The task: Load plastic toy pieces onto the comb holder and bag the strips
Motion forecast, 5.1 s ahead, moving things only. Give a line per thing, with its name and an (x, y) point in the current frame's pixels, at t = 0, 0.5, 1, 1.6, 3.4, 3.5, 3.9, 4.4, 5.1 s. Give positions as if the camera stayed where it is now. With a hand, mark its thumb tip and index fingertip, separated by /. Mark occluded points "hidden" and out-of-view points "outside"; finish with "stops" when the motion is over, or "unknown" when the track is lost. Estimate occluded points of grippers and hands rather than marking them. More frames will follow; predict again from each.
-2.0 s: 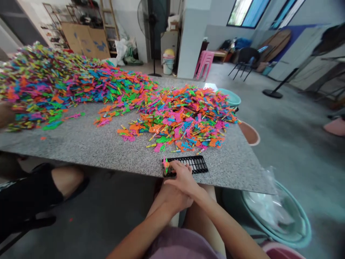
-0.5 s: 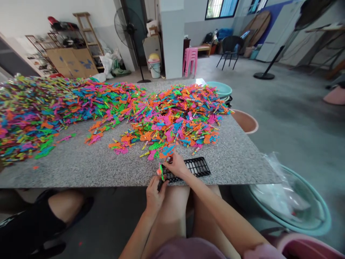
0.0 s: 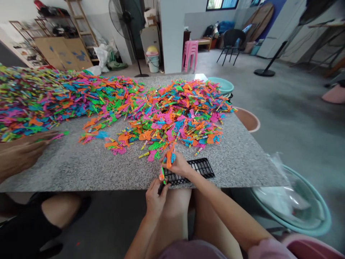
black plastic comb holder: (189, 171) (189, 167) (187, 172) (185, 172) (188, 175) (186, 176) (192, 174) (192, 171) (192, 178)
orange and blue toy pieces: (170, 158) (162, 167) (164, 165) (164, 172) (160, 168) (158, 170) hidden hidden hidden
pink toy pieces: hidden hidden (198, 143) (201, 152) (165, 173) (163, 175) (164, 176) (163, 176) (162, 183)
blue and orange toy pieces: hidden hidden hidden (226, 149) (248, 147) (233, 150) (172, 162) (168, 158) (165, 166)
left hand: (168, 183)/(167, 181) (168, 183)/(167, 180) (170, 174)/(168, 165) (171, 173)/(170, 164) (168, 178)/(168, 169) (167, 179)/(167, 170) (166, 179)/(167, 170) (167, 180)/(168, 170) (164, 181)/(166, 176)
right hand: (163, 165)/(164, 160) (164, 167)/(159, 162) (194, 152)/(199, 149) (199, 163)/(201, 161) (229, 157)/(232, 155) unknown

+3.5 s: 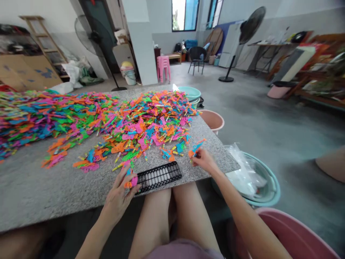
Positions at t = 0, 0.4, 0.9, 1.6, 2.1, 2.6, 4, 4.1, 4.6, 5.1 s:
black plastic comb holder: (156, 178) (162, 175) (161, 172) (161, 178) (161, 176) (155, 177) (151, 173) (151, 174) (148, 177) (154, 173)
pink toy pieces: (134, 181) (135, 182) (134, 182) (132, 189) (129, 189) (131, 182) hidden hidden hidden hidden
blue and orange toy pieces: (194, 147) (142, 167) (140, 164) (136, 172) (130, 174) (127, 173) hidden hidden hidden hidden
orange and blue toy pieces: (168, 155) (168, 155) (168, 155) (168, 155) (168, 155) (169, 153) (128, 176) (127, 180) (123, 184) (126, 184)
blue and green toy pieces: (180, 147) (180, 147) (180, 147) (180, 147) (180, 147) (180, 147) (180, 147) (180, 147) (183, 149) (135, 170)
left hand: (138, 184)/(138, 175) (138, 184)/(138, 176) (138, 185)/(138, 176) (135, 187)/(136, 182) (135, 191)/(134, 183) (137, 185)/(137, 176) (135, 181)/(135, 171) (133, 183)/(133, 172) (131, 185)/(130, 176) (132, 187)/(131, 176)

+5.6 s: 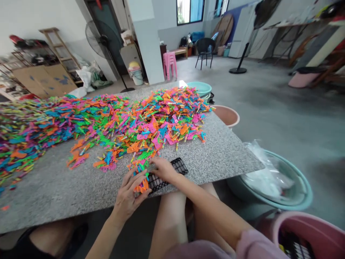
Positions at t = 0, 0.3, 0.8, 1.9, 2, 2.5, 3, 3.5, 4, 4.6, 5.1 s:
black plastic comb holder: (168, 173) (162, 176) (156, 179) (162, 177) (161, 177) (159, 177) (167, 172) (160, 177) (158, 178) (162, 172) (161, 172)
blue and green toy pieces: (143, 169) (136, 171) (132, 171) hidden hidden hidden hidden hidden hidden hidden hidden
orange and pink toy pieces: hidden (184, 133) (163, 163) (142, 182) (142, 183) (142, 183) (140, 186) (140, 185) hidden hidden hidden
green and orange toy pieces: hidden hidden hidden (187, 137) (188, 142) (161, 163) (139, 169) (139, 168) (139, 168) (139, 168) hidden
orange toy pieces: hidden hidden hidden hidden hidden (178, 138) (178, 138) (175, 142) (165, 170) (159, 172) (144, 181)
right hand: (154, 166)/(152, 162) (180, 148)/(182, 147) (162, 176)/(167, 169) (188, 144)/(192, 141) (190, 146)/(193, 145) (156, 171)/(154, 169) (146, 173)/(143, 170) (177, 146)/(181, 145) (161, 181)/(163, 180) (155, 184)/(156, 185) (150, 187)/(150, 183)

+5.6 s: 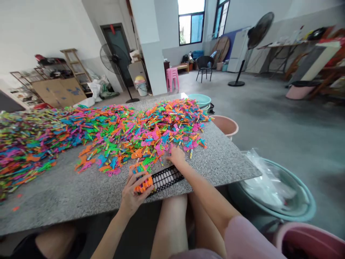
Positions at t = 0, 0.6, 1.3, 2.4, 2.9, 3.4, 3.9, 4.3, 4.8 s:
pink toy pieces: (172, 148) (165, 162) (152, 178) hidden hidden hidden hidden hidden hidden
pink and blue toy pieces: hidden hidden hidden (159, 179) (151, 177) (149, 180) (150, 180) (150, 181) hidden
pink and green toy pieces: hidden hidden hidden hidden hidden (200, 140) (193, 147) (175, 159) (148, 176)
right hand: (171, 157)/(173, 152) (160, 171)/(160, 167) (160, 170)/(158, 164) (158, 189)/(159, 184) (157, 190)/(157, 184) (197, 152)/(198, 154) (193, 160)/(196, 160) (169, 171)/(169, 168) (149, 173)/(147, 169)

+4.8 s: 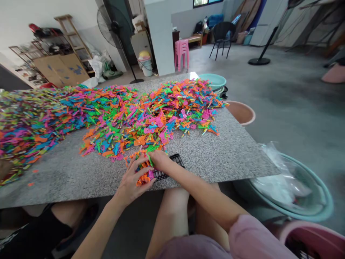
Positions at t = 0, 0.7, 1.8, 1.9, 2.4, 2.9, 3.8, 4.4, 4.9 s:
black plastic comb holder: (164, 170) (163, 168) (168, 165) (170, 162) (165, 171) (165, 173) (163, 174) (164, 174) (165, 170)
green and orange toy pieces: (206, 127) hidden (154, 169) (157, 166) (162, 175) (155, 178) (156, 175) (157, 170) (162, 172)
orange and blue toy pieces: hidden hidden (220, 132) (220, 132) (219, 131) (209, 134) (157, 154) (157, 160) hidden

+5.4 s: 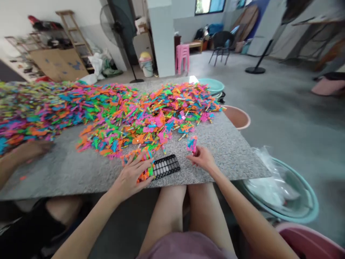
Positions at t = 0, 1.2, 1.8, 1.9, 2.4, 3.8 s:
pink and blue toy pieces: (192, 145) (154, 169) (151, 170) (153, 169) (151, 170) hidden
blue and green toy pieces: hidden (184, 128) (184, 128) (184, 128) (183, 129) (152, 157)
left hand: (151, 177)/(154, 163) (152, 176)/(154, 166) (152, 175)/(155, 165) (153, 175)/(155, 165) (151, 176)/(155, 166) (148, 188)/(160, 163)
right hand: (187, 155)/(191, 154) (185, 166)/(186, 157) (190, 162)/(190, 154) (189, 158)/(189, 153) (184, 137)/(185, 135) (153, 161)/(151, 159)

